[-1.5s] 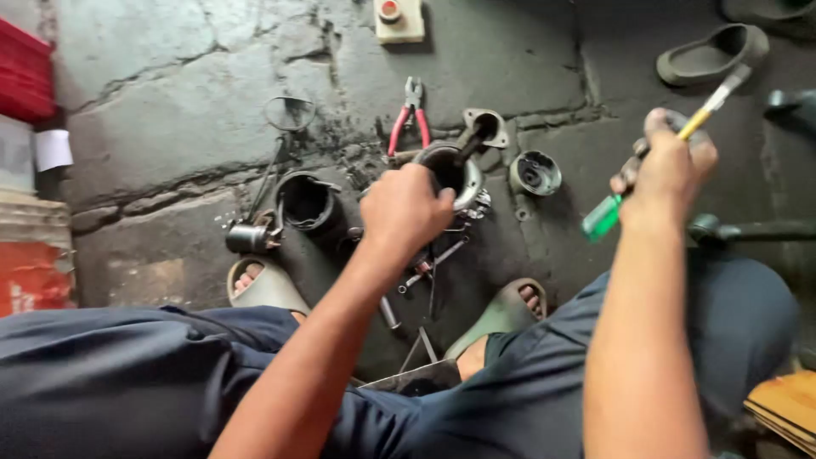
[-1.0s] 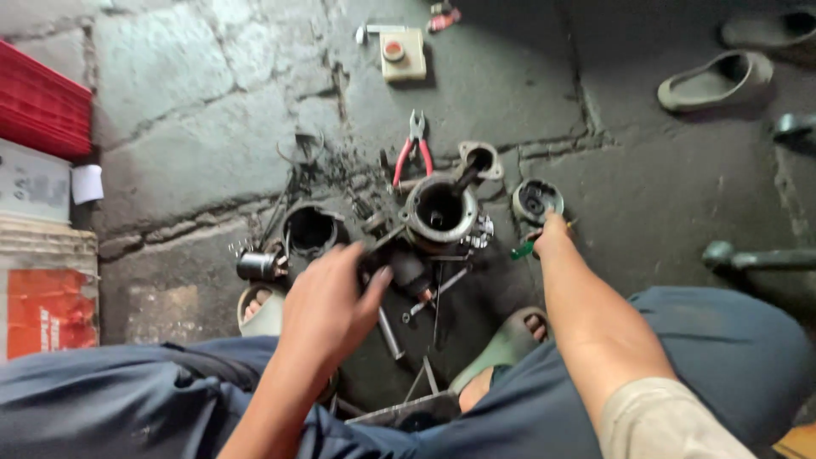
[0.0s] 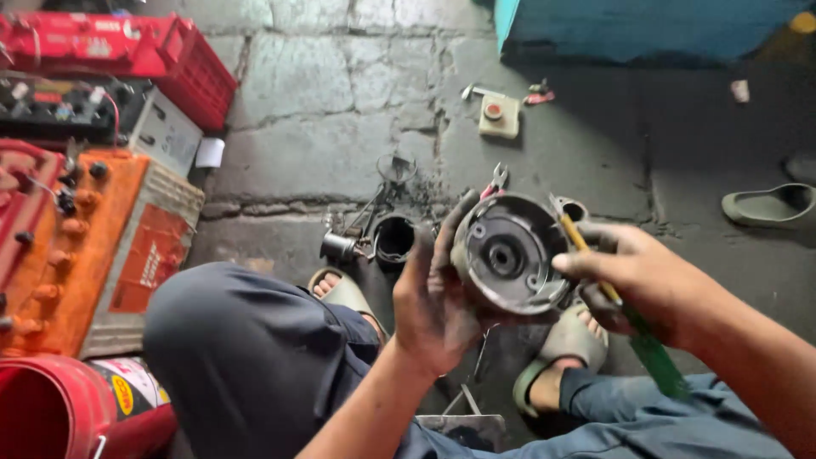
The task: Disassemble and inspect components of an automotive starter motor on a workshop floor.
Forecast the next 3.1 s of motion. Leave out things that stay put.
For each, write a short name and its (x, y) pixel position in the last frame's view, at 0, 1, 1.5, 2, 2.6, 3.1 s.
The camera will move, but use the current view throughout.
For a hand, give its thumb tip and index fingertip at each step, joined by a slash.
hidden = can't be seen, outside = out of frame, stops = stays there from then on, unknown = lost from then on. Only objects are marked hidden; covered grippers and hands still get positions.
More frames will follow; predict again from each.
round metal starter end cap: (513, 255) (510, 273) (512, 276) (510, 262) (507, 256) (427, 246)
green-handled screwdriver with yellow shaft: (612, 296) (588, 279) (645, 275) (639, 315) (600, 320) (611, 306)
left hand: (417, 227)/(478, 196) (466, 229)/(507, 229) (482, 228)/(526, 252) (495, 229)/(514, 215) (520, 265)/(510, 213) (375, 221)/(418, 197)
right hand: (562, 258)/(557, 246) (603, 303)/(559, 263) (575, 300)/(549, 265) (583, 333)/(547, 289) (552, 298)/(530, 293) (570, 287)/(565, 283)

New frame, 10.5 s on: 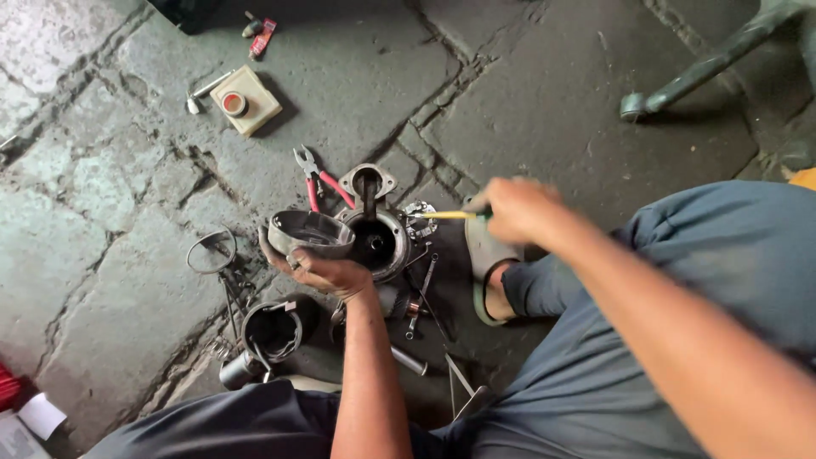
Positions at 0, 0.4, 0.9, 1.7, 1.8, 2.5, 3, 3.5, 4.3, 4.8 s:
round metal starter end cap: (311, 235) (305, 237) (308, 227) (306, 225) (308, 228) (304, 228) (286, 234) (168, 326) (176, 409) (203, 396)
green-handled screwdriver with yellow shaft: (472, 214) (454, 216) (430, 219) (419, 181) (442, 164) (430, 165) (439, 119) (302, 114) (277, 245) (285, 284)
left hand: (292, 251)/(264, 231) (287, 255)/(259, 238) (290, 245)/(260, 235) (289, 243)/(257, 231) (288, 244)/(257, 231) (284, 250)/(254, 235) (257, 263)/(229, 239) (10, 398)/(92, 309) (82, 445)/(122, 372) (113, 436)/(153, 372)
right hand: (497, 226)/(465, 209) (373, 163)/(381, 168) (440, 236)/(442, 223) (389, 193)/(410, 186) (409, 163)/(432, 170) (411, 161)/(420, 163) (453, 107)/(438, 102) (353, 134)/(352, 118) (297, 275)/(287, 271) (294, 294)/(299, 284)

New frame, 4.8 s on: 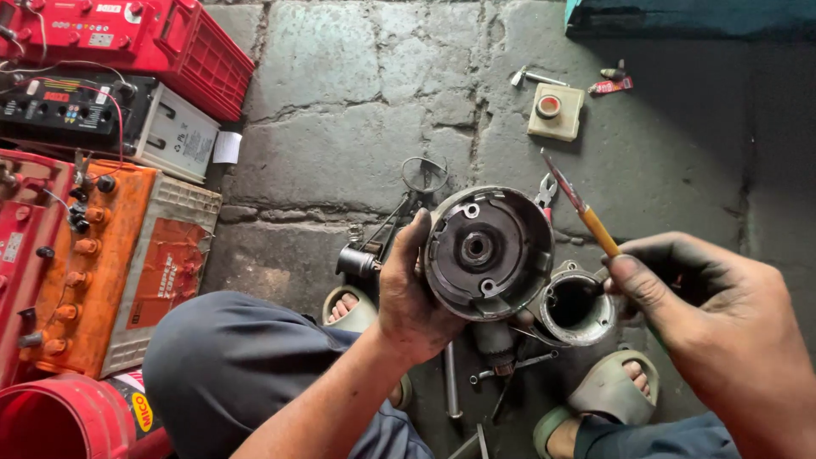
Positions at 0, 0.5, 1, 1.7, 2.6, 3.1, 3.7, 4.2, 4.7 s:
round metal starter end cap: (488, 252) (493, 246) (523, 236) (535, 249) (533, 249) (535, 243) (538, 256) (542, 265) (561, 293)
green-handled screwdriver with yellow shaft: (612, 251) (634, 263) (665, 330) (593, 337) (582, 335) (660, 333) (734, 291) (707, 303) (656, 330)
left hand: (420, 212)/(483, 206) (445, 239)/(484, 189) (504, 261)/(517, 190) (513, 266)/(530, 201) (513, 257)/(528, 202) (518, 262)/(531, 200) (568, 326)/(492, 170) (556, 320)/(528, 209) (562, 352)/(569, 241)
right hand: (620, 265)/(612, 261) (634, 276)/(623, 255) (593, 306)/(582, 268) (573, 325)/(564, 291) (555, 318)/(551, 296) (573, 304)/(569, 274) (676, 275)/(679, 253) (674, 289)/(662, 261) (578, 288)/(576, 259)

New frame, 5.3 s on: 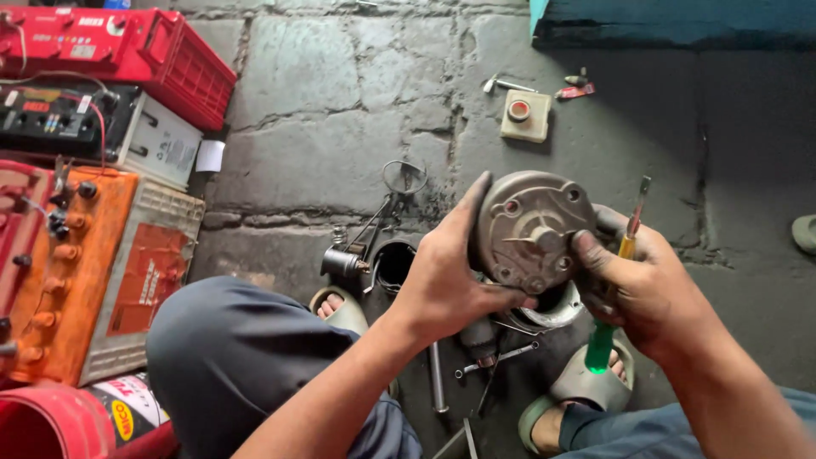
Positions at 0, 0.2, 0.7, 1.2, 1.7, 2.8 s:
round metal starter end cap: (535, 232) (513, 237) (489, 249) (487, 274) (559, 245) (553, 266)
green-handled screwdriver with yellow shaft: (620, 274) (614, 285) (602, 286) (583, 305) (626, 258) (610, 296)
left hand: (531, 301)/(478, 167) (518, 303)/(488, 172) (520, 311)/(489, 175) (533, 334)/(499, 187) (531, 288)/(539, 194) (424, 165)/(522, 163)
right hand: (578, 235)/(555, 225) (566, 247)/(554, 235) (555, 243)/(544, 249) (585, 230)/(530, 272) (550, 257)/(593, 193) (539, 303)/(559, 218)

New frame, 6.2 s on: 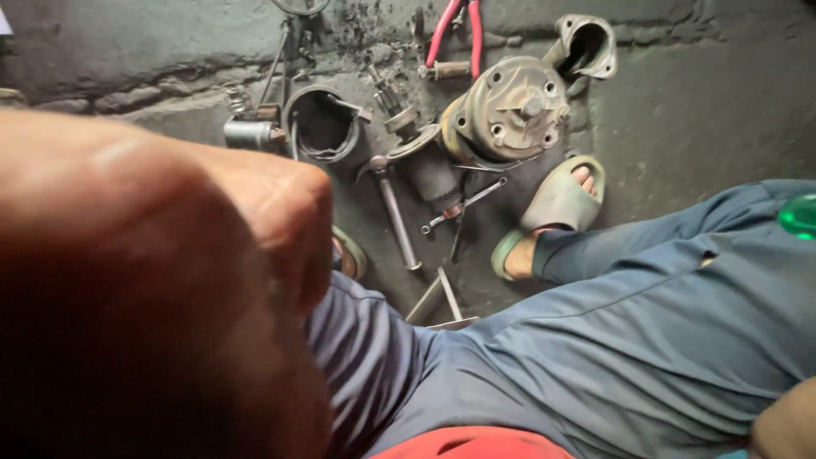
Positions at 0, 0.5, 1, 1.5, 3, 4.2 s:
round metal starter end cap: (519, 107) (519, 107) (521, 118) outside outside outside
green-handled screwdriver with yellow shaft: hidden hidden (576, 162) (714, 33) (579, 138) (535, 204)
left hand: (219, 376)/(221, 313) (370, 93)/(421, 12) outside/(474, 24) outside (361, 6)/outside (354, 24)/outside

